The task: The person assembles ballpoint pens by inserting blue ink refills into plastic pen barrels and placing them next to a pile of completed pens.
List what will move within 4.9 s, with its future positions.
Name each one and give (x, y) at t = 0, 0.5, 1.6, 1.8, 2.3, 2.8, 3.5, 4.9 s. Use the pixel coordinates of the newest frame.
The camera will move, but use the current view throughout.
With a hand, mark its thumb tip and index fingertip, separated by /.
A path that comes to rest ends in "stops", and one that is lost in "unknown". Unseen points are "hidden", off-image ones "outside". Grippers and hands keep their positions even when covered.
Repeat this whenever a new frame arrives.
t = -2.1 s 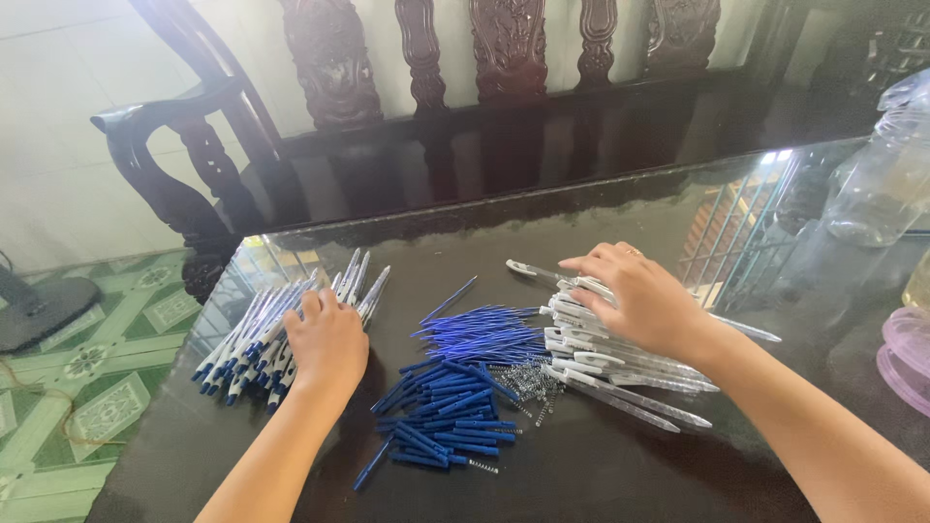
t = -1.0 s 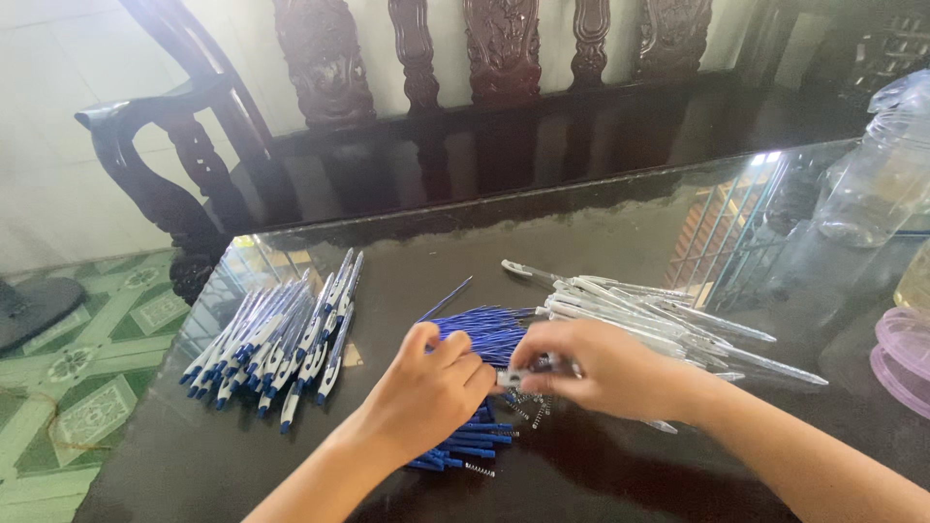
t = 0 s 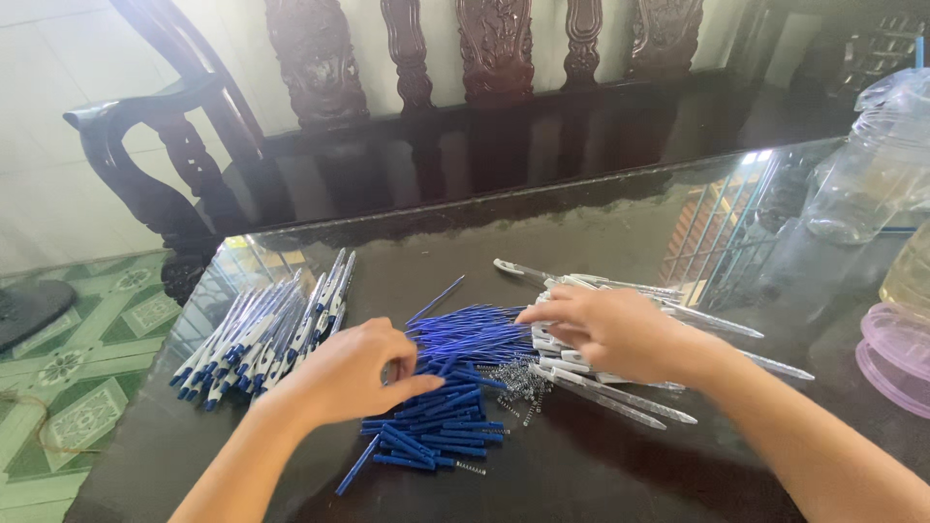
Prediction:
clear pen with white clip: (564, 320) (561, 312) (593, 273) (606, 276) (687, 252) stops
clear pen with white clip: hidden hidden hidden (357, 309) (469, 379) (482, 347) (543, 337) (600, 268)
left hand: (434, 385)/(405, 389) (421, 328)/(425, 330) (341, 335)/(328, 327) (363, 313)/(355, 307) (482, 384)/(482, 378) (464, 357)/(459, 324) (440, 363)/(401, 390) (354, 319)/(351, 313)
right hand: (552, 332)/(521, 327) (555, 330)/(534, 326) (591, 278)/(571, 274) (582, 279)/(574, 277) (476, 434)/(463, 327) (505, 339)/(537, 348) (532, 352)/(497, 341) (596, 274)/(575, 265)

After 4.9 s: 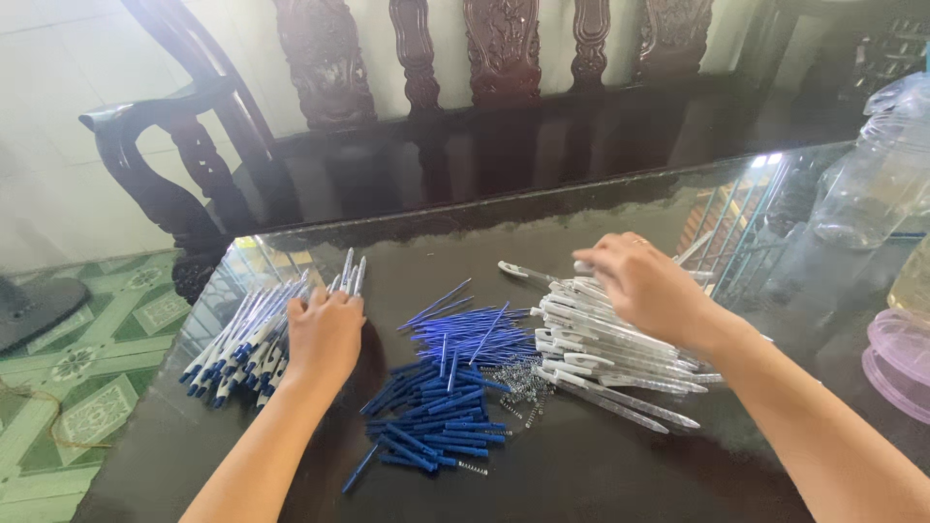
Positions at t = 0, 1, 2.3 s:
left hand: (359, 317)/(356, 312) (482, 360)/(487, 345) (479, 381)/(452, 397)
right hand: (599, 275)/(579, 266) (520, 359)/(490, 341) (541, 364)/(480, 359)

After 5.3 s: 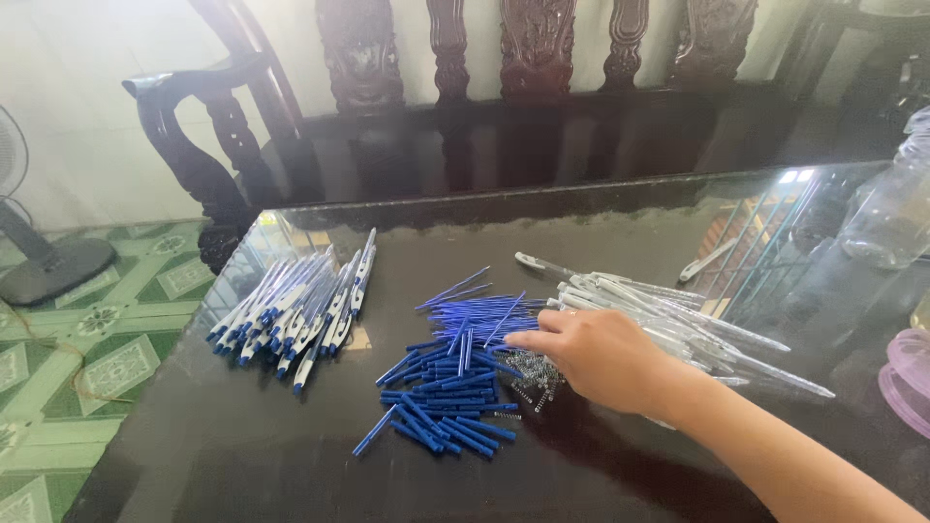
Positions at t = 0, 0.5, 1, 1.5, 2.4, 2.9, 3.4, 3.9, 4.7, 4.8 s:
clear pen with white clip: (559, 337) (576, 313) (583, 312) (585, 302) (638, 274) hidden hidden hidden hidden hidden
clear pen with white clip: hidden hidden hidden hidden hidden (367, 274) (527, 331) (526, 332) (569, 320) (578, 313)
right hand: (552, 348)/(524, 347) (567, 328)/(536, 312) (563, 321)/(543, 317) (577, 311)/(562, 305) (625, 275)/(609, 266) (584, 281)/(581, 243) (545, 334)/(528, 327) (537, 337)/(525, 327) (553, 324)/(531, 315) (569, 316)/(553, 309)

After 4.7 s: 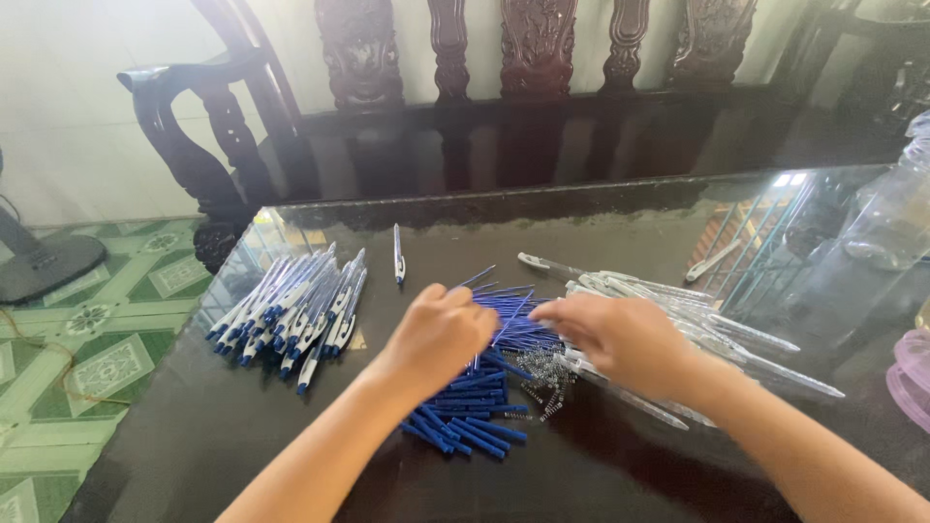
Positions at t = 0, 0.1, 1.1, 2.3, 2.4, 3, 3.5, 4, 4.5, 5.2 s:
clear pen with white clip: (574, 321) (583, 314) (648, 277) hidden hidden hidden hidden hidden hidden hidden
clear pen with white clip: (398, 254) (398, 254) (399, 264) (543, 342) (542, 343) (584, 322) (565, 344) (592, 303) (609, 314) (662, 273)
left hand: (479, 327)/(475, 334) (461, 318)/(460, 326) (386, 294)/(388, 292) (515, 334)/(503, 347) (522, 336)/(504, 348) (473, 333)/(467, 352) (529, 363)/(521, 351) (460, 311)/(459, 309) (375, 314)/(360, 299) (362, 307)/(365, 309)
right hand: (558, 325)/(535, 316) (574, 317)/(557, 310) (631, 275)/(621, 273) (549, 338)/(562, 343) (547, 340)/(556, 342) (579, 325)/(554, 320) (550, 344)/(539, 346) (589, 315)/(565, 312) (596, 329)/(584, 328) (632, 276)/(626, 239)

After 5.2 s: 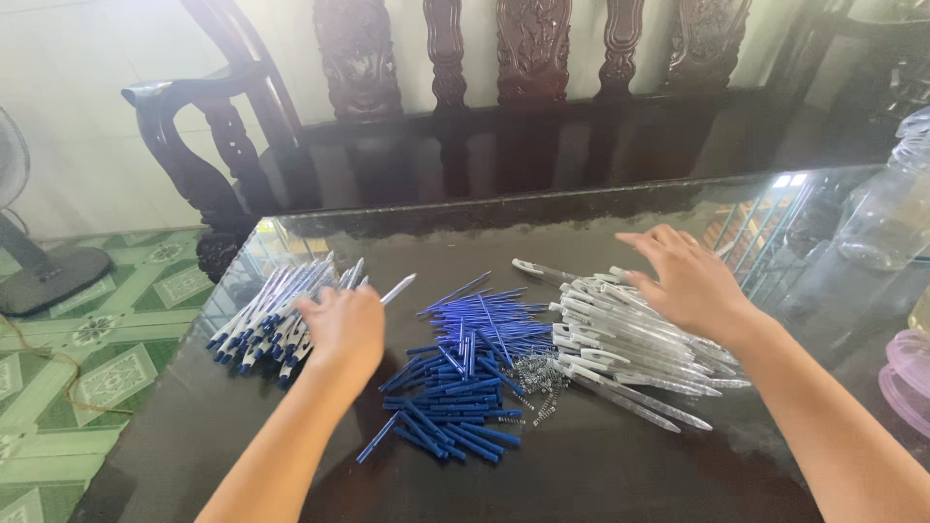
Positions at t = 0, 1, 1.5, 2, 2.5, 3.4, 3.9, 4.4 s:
clear pen with white clip: (381, 302) (537, 335) (542, 340) (538, 342) (561, 328) (546, 347) (549, 345) (597, 320)
left hand: (361, 311)/(365, 313) (535, 344)/(484, 356) (530, 346)/(492, 353) (508, 352)/(486, 375) (509, 333)/(496, 374) (534, 371)/(524, 362) (528, 366)/(523, 355) (449, 313)/(450, 313)
right hand: (627, 277)/(621, 240) (545, 343)/(533, 325) (552, 347)/(537, 334) (565, 344)/(512, 341) (580, 333)/(531, 330) (558, 344)/(528, 346) (573, 336)/(522, 337) (609, 331)/(568, 336)

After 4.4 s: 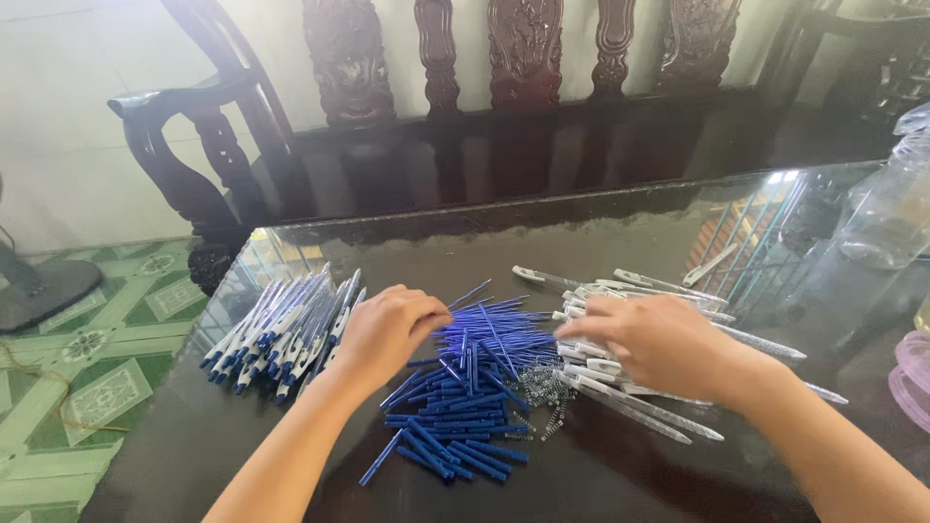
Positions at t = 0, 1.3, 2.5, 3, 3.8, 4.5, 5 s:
clear pen with white clip: (596, 327) (603, 294) hidden hidden hidden hidden hidden
clear pen with white clip: hidden hidden (325, 272) (527, 347) (568, 327) (568, 343) (582, 339)
left hand: (444, 322)/(445, 322) (446, 328)/(449, 330) (298, 310)/(317, 303) (508, 344)/(501, 338) (471, 343)/(458, 359) (492, 355)/(477, 356) (446, 334)/(426, 325)
right hand: (608, 338)/(566, 343) (573, 306)/(569, 281) (534, 369)/(515, 337) (540, 355)/(518, 329) (567, 336)/(526, 325) (562, 345)/(539, 344) (585, 347)/(563, 351)

